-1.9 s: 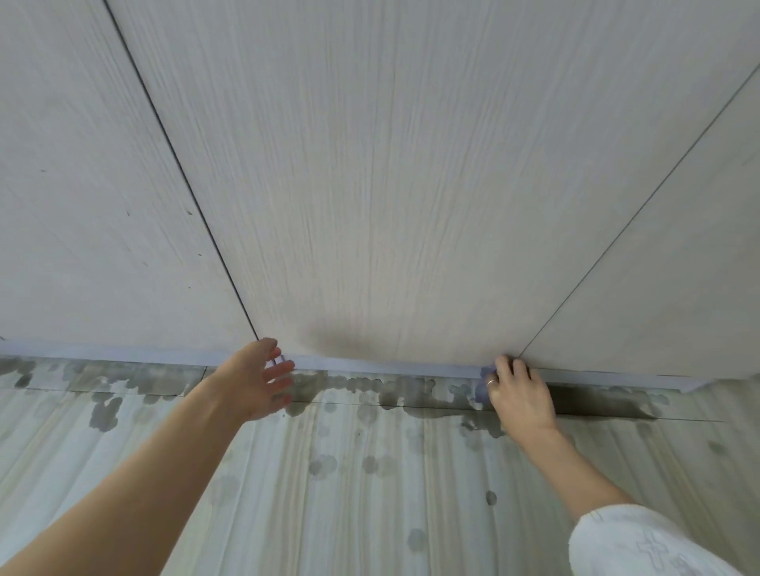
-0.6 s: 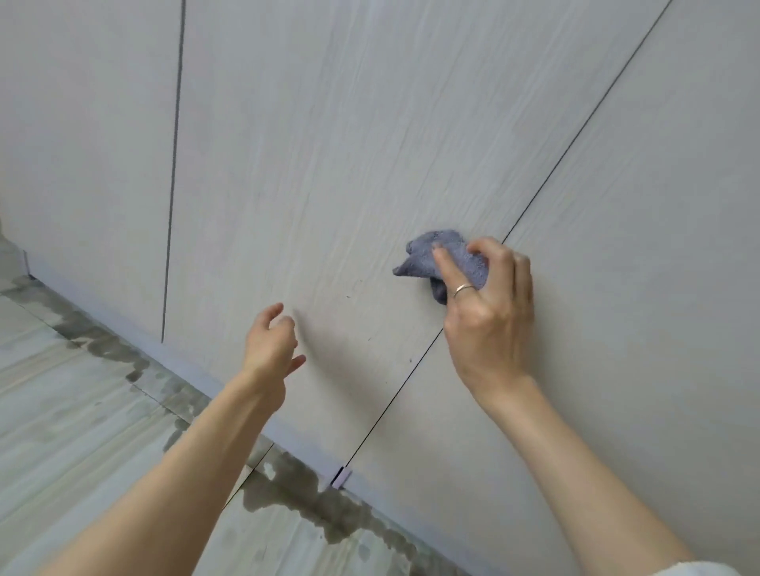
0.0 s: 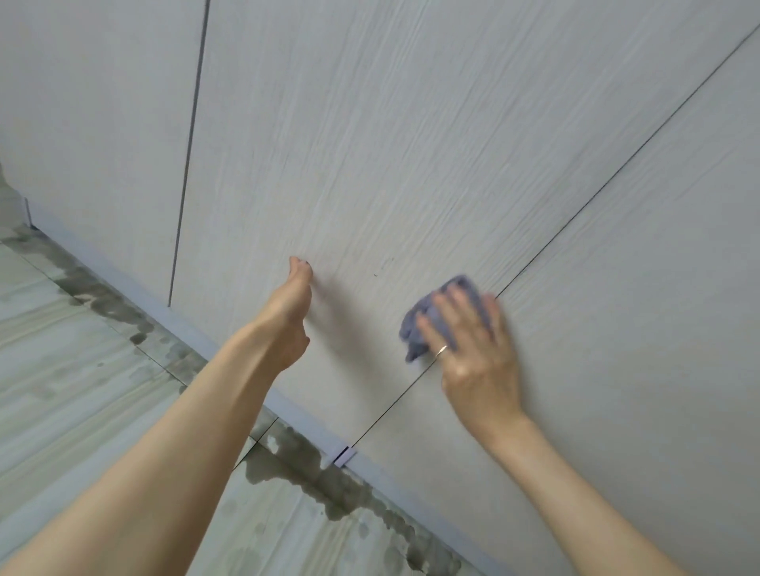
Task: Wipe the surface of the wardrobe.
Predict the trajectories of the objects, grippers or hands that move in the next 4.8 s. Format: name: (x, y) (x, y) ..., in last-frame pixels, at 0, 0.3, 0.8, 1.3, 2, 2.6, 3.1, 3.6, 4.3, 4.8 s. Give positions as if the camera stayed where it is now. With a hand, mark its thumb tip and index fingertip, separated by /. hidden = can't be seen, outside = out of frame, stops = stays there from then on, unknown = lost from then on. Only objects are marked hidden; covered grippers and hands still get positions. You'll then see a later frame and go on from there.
small purple-gray cleaning cloth: (437, 316) (397, 380) (358, 402) (418, 218) (507, 157) (307, 255) (339, 413) outside hidden hidden
left hand: (302, 256)/(293, 267) (306, 259)/(293, 277) (317, 276)/(312, 266) (301, 262)/(319, 266) (266, 272)/(276, 267) (199, 270)/(202, 258) (288, 323)/(296, 324) outside unknown
right hand: (454, 318)/(435, 307) (402, 402)/(401, 370) (367, 440)/(356, 402) (433, 241)/(409, 208) (548, 169)/(512, 140) (312, 271)/(306, 256) (355, 419)/(342, 424) outside unknown

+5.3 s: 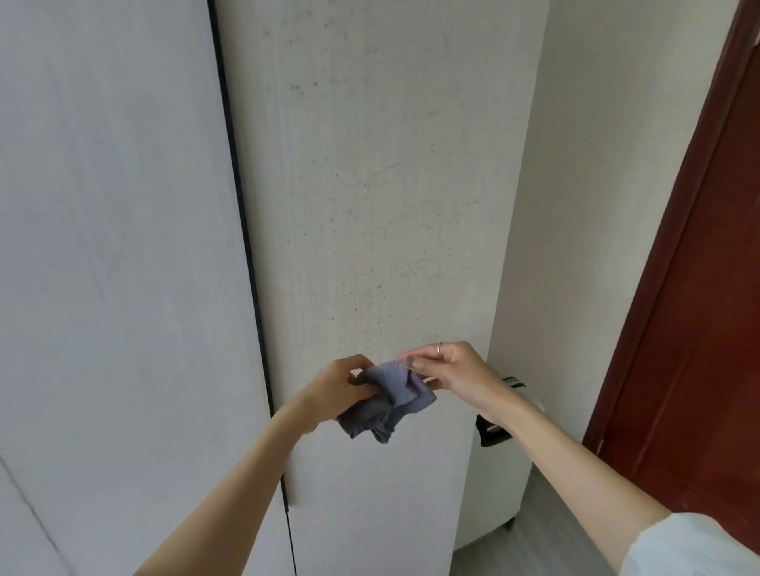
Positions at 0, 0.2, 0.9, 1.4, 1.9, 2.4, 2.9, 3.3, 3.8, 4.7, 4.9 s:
small purple-gray cleaning cloth: (387, 398) (388, 369) (394, 194) outside outside outside outside outside outside outside outside
left hand: (379, 385)/(381, 382) (371, 359)/(388, 347) (375, 187)/(384, 178) outside outside outside outside outside outside outside outside
right hand: (405, 359)/(397, 364) (420, 332)/(416, 342) (389, 194)/(388, 189) outside outside outside outside outside outside outside outside

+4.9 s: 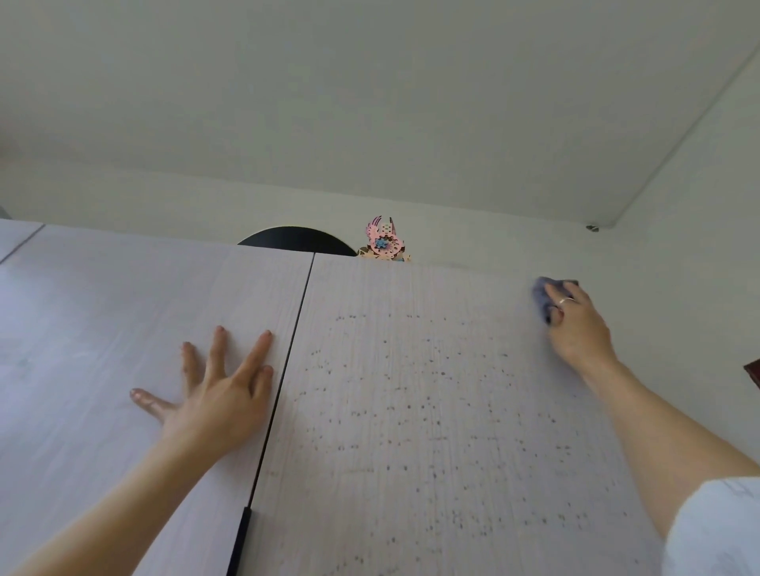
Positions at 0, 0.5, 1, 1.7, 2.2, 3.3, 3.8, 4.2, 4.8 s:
small purple-gray cleaning cloth: (551, 297) (566, 349) (525, 319) (465, 305) (390, 301) (299, 369) (324, 378) (383, 375) (439, 344)
left hand: (269, 360)/(266, 322) (267, 369)/(265, 331) (264, 372)/(266, 333) (259, 382)/(262, 339) (256, 387)/(260, 344) (239, 417)/(246, 371) (229, 452)/(234, 400) (228, 453)/(234, 401) (237, 454)/(237, 401)
right hand: (553, 306)/(547, 281) (557, 358)/(557, 328) (524, 326)/(523, 298) (455, 320)/(462, 288) (387, 323)/(378, 292) (304, 395)/(286, 367) (327, 392)/(302, 359) (398, 395)/(369, 366) (442, 354)/(427, 323)

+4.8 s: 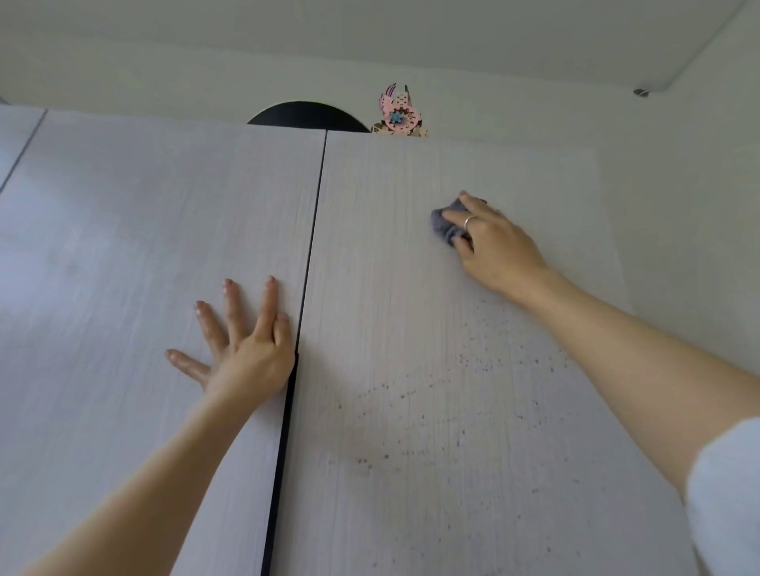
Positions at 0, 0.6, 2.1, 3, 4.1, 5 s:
small purple-gray cleaning cloth: (455, 221) (494, 234) (587, 258) (613, 453) (488, 390) (380, 398)
left hand: (280, 316)/(272, 275) (281, 311)/(272, 273) (280, 317)/(268, 279) (275, 362)/(271, 317) (267, 384)/(266, 336) (261, 396)/(261, 346)
right hand: (458, 230)/(444, 201) (497, 248)/(483, 222) (580, 269)/(574, 239) (623, 480)/(596, 442) (503, 412)/(477, 383) (387, 424)/(368, 402)

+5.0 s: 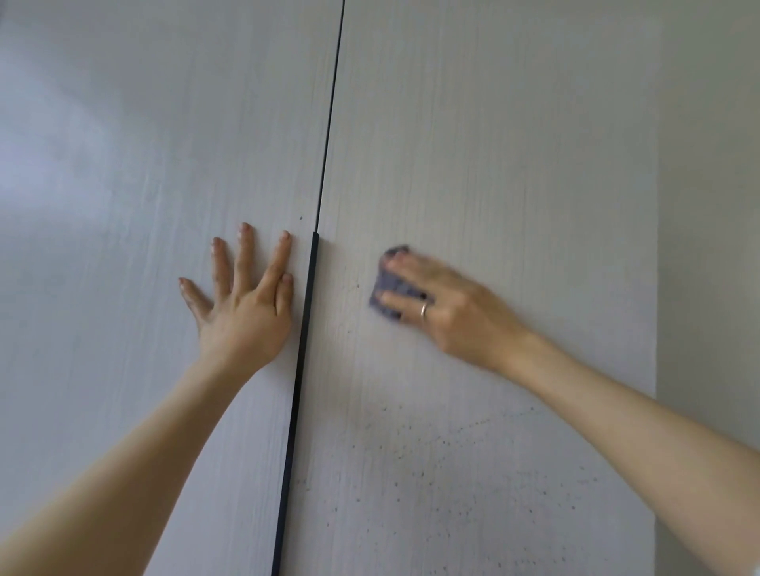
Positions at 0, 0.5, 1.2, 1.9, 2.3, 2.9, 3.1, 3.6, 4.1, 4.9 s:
small purple-gray cleaning cloth: (395, 283) (357, 252) (344, 166) (248, 300) (174, 334) (205, 387) (303, 317) (375, 352) (326, 496) (419, 393)
left hand: (284, 273)/(282, 228) (282, 279)/(279, 235) (263, 297)/(268, 246) (142, 310)/(133, 261) (104, 338)/(94, 289) (114, 362)/(105, 311) (186, 373)/(183, 316) (301, 445)/(303, 365) (287, 442)/(301, 378) (285, 438)/(297, 376)
right hand: (401, 306)/(384, 286) (363, 273)/(349, 248) (342, 189)/(340, 165) (269, 303)/(246, 307) (188, 344)/(162, 341) (222, 393)/(201, 407) (338, 331)/(295, 320) (376, 374)/(362, 343) (327, 505)/(305, 489) (429, 409)/(410, 390)

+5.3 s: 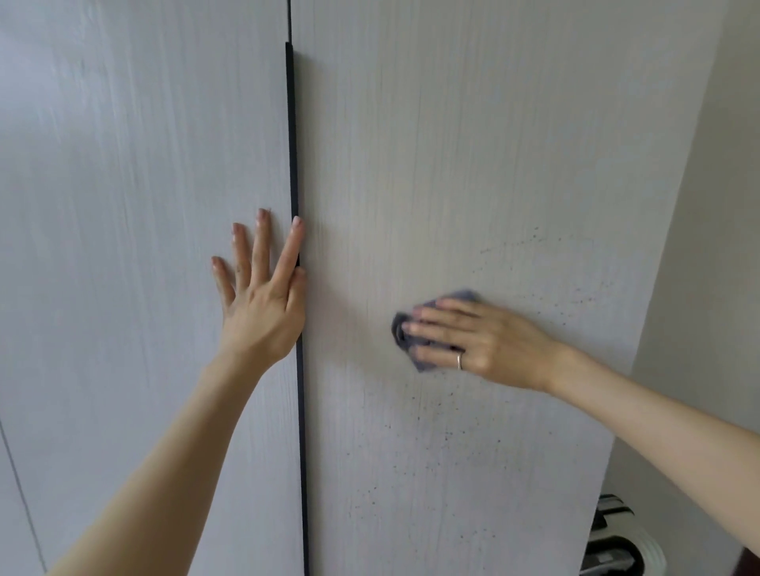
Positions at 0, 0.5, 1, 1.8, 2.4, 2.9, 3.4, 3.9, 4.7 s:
small purple-gray cleaning cloth: (427, 330) (467, 364) (523, 338) (606, 342) (582, 420) (522, 472) (477, 481) (448, 440) (393, 362)
left hand: (293, 269)/(291, 215) (294, 267)/(290, 215) (295, 270)/(292, 216) (293, 278)/(287, 227) (295, 308)/(287, 258) (295, 336)/(285, 287) (294, 338)/(286, 290) (298, 353)/(286, 307) (297, 357)/(286, 314)
right hand: (441, 336)/(412, 333) (482, 369)/(452, 359) (514, 351)/(507, 324) (585, 360)/(597, 327) (558, 426)/(570, 401) (512, 494)/(511, 460) (484, 499)/(462, 488) (448, 456)/(427, 440) (403, 366)/(376, 350)

